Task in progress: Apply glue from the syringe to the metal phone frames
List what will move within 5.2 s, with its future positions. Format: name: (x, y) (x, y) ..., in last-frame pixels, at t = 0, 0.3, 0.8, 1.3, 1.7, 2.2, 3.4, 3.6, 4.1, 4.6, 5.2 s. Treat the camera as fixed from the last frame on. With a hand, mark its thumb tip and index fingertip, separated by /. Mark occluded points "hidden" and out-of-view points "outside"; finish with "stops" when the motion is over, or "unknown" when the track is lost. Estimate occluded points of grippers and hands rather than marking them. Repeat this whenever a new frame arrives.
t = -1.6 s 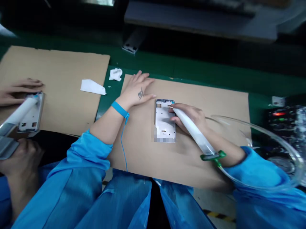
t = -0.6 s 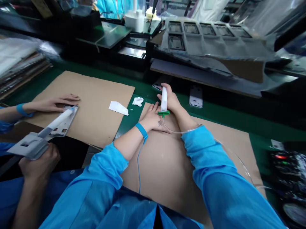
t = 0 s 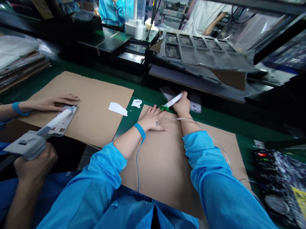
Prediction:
white glue syringe with green cap: (173, 101) (181, 110) (185, 150) (206, 150) (218, 143) (213, 144) (212, 144) (212, 143) (212, 142) (213, 143) (215, 142)
silver metal phone frame: (170, 95) (177, 99) (165, 136) (172, 139) (181, 148) (179, 148) stops
left hand: (167, 131)/(165, 111) (159, 117)/(158, 107) (166, 125)/(169, 124) (173, 130)/(170, 123) (176, 142)/(174, 130) stops
right hand: (167, 99)/(180, 93) (177, 106)/(191, 97) (176, 137)/(178, 129) (188, 135)/(186, 122) (184, 133)/(186, 130) (178, 134)/(182, 133) (177, 136)/(182, 134) (177, 136)/(182, 134) (177, 136)/(182, 134) (177, 135)/(183, 134) (177, 135)/(185, 134)

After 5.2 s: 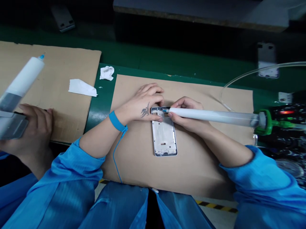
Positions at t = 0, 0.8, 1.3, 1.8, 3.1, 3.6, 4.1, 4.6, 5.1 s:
white glue syringe with green cap: (213, 116) (214, 116) (213, 115) (207, 116) (197, 145) (177, 141) (145, 76) (116, 60) (123, 63)
silver metal phone frame: (164, 132) (164, 132) (163, 132) (163, 133) (157, 133) (187, 63) stops
silver metal phone frame: (63, 18) (63, 18) (63, 18) (63, 18) (63, 18) (63, 18) (63, 18) (88, 26) (98, 38)
left hand: (163, 124)/(160, 108) (163, 124)/(160, 108) (165, 122)/(159, 108) (162, 124)/(159, 108) (149, 92)/(143, 75) (148, 95)/(143, 76) (152, 106)/(145, 80) (147, 110)/(145, 86) (152, 108)/(145, 84)
right hand: (163, 114)/(173, 110) (164, 113)/(174, 110) (165, 112)/(173, 108) (164, 112)/(170, 109) (162, 134)/(159, 118) (155, 129)/(153, 120) (124, 65)/(128, 56) (111, 50)/(113, 36) (119, 53)/(124, 41)

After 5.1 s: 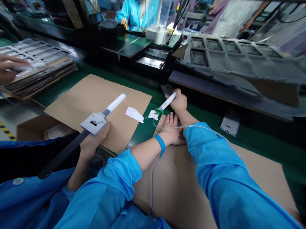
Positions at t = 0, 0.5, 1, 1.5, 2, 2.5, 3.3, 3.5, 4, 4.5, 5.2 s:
white glue syringe with green cap: (167, 102) (167, 101) (200, 109) (200, 159) (224, 171) (269, 167) (262, 166) (261, 169) (249, 170) (247, 169) (250, 170)
silver metal phone frame: (167, 90) (171, 92) (186, 95) (201, 136) (199, 140) (195, 154) (197, 163) stops
left hand: (187, 142)/(182, 122) (181, 139)/(181, 119) (190, 141)/(187, 121) (186, 127)/(179, 122) (186, 137)/(185, 115) (184, 151)/(181, 137) (191, 154)/(193, 143) (194, 159)/(193, 143) (196, 158)/(195, 145) stops
right hand: (167, 97)/(173, 92) (168, 97)/(177, 92) (187, 100)/(195, 98) (197, 147)/(204, 138) (209, 151)/(214, 141) (240, 142)/(228, 139) (224, 147)/(217, 148) (216, 151)/(212, 147) (200, 150)/(204, 148) (198, 150)/(203, 147) (198, 151)/(203, 148)

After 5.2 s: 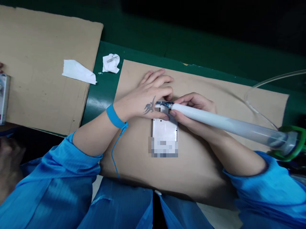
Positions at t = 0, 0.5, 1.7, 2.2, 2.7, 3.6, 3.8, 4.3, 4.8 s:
white glue syringe with green cap: (230, 125) (231, 126) (234, 122) (235, 122) (237, 121) (233, 123) (237, 124) (206, 148) (195, 138)
silver metal phone frame: (165, 128) (165, 129) (165, 128) (166, 128) (165, 128) (163, 129) (163, 129) (160, 125) (228, 21)
left hand: (166, 120)/(167, 103) (167, 121)/(167, 103) (170, 122)/(167, 104) (172, 122)/(167, 104) (171, 122)/(167, 104) (167, 121)/(167, 103) (167, 121)/(166, 104) (156, 80)/(151, 61) (150, 83)/(148, 65)
right hand: (166, 113)/(175, 106) (166, 113)/(176, 108) (169, 113)/(179, 108) (170, 110)/(180, 107) (170, 108)/(179, 105) (170, 108)/(178, 104) (170, 107)/(179, 105) (168, 125)/(167, 111) (165, 118)/(163, 106)

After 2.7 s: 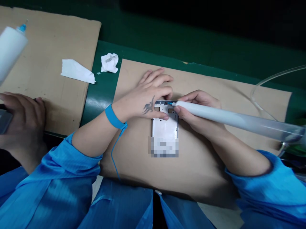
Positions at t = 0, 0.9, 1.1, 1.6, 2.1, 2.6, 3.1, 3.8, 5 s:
white glue syringe with green cap: (238, 120) (235, 122) (238, 122) (207, 148) (196, 137) (163, 89) (86, 25) (110, 18) (262, 133)
silver metal phone frame: (165, 128) (164, 128) (163, 128) (160, 124) (228, 17) stops
silver metal phone frame: outside outside outside outside outside outside (61, 6) outside (183, 132)
left hand: (171, 121)/(166, 103) (167, 121)/(167, 102) (167, 121)/(166, 103) (155, 79)/(150, 60) (150, 82)/(147, 64) (159, 95)/(150, 71) unknown
right hand: (169, 107)/(179, 104) (170, 107)/(177, 103) (170, 106)/(178, 104) (168, 125)/(167, 110) (165, 117)/(162, 105) (128, 71)/(133, 50) (69, 24)/outside (92, 11)/outside (215, 115)/(205, 91)

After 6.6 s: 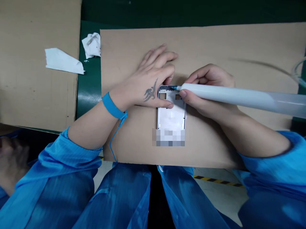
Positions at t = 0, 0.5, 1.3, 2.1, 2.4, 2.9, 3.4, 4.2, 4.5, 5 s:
white glue syringe with green cap: (244, 97) (244, 97) (243, 94) (245, 92) (244, 91) (243, 90) (245, 90) (247, 91) (249, 91) (252, 94)
left hand: (176, 110)/(167, 91) (175, 112)/(166, 90) (177, 111)/(165, 88) (171, 106)/(168, 89) (172, 106)/(170, 90) (173, 105)/(173, 90) (169, 104)/(178, 88) (171, 107)/(171, 89) (169, 106)/(178, 87) (170, 108)/(169, 90)
right hand: (173, 98)/(186, 86) (172, 100)/(185, 87) (173, 100)/(186, 89) (174, 99)/(191, 89) (175, 97)/(191, 89) (174, 95)/(191, 88) (174, 94)/(191, 86) (172, 95)/(190, 86) (172, 94)/(191, 86) (171, 96)/(187, 85)

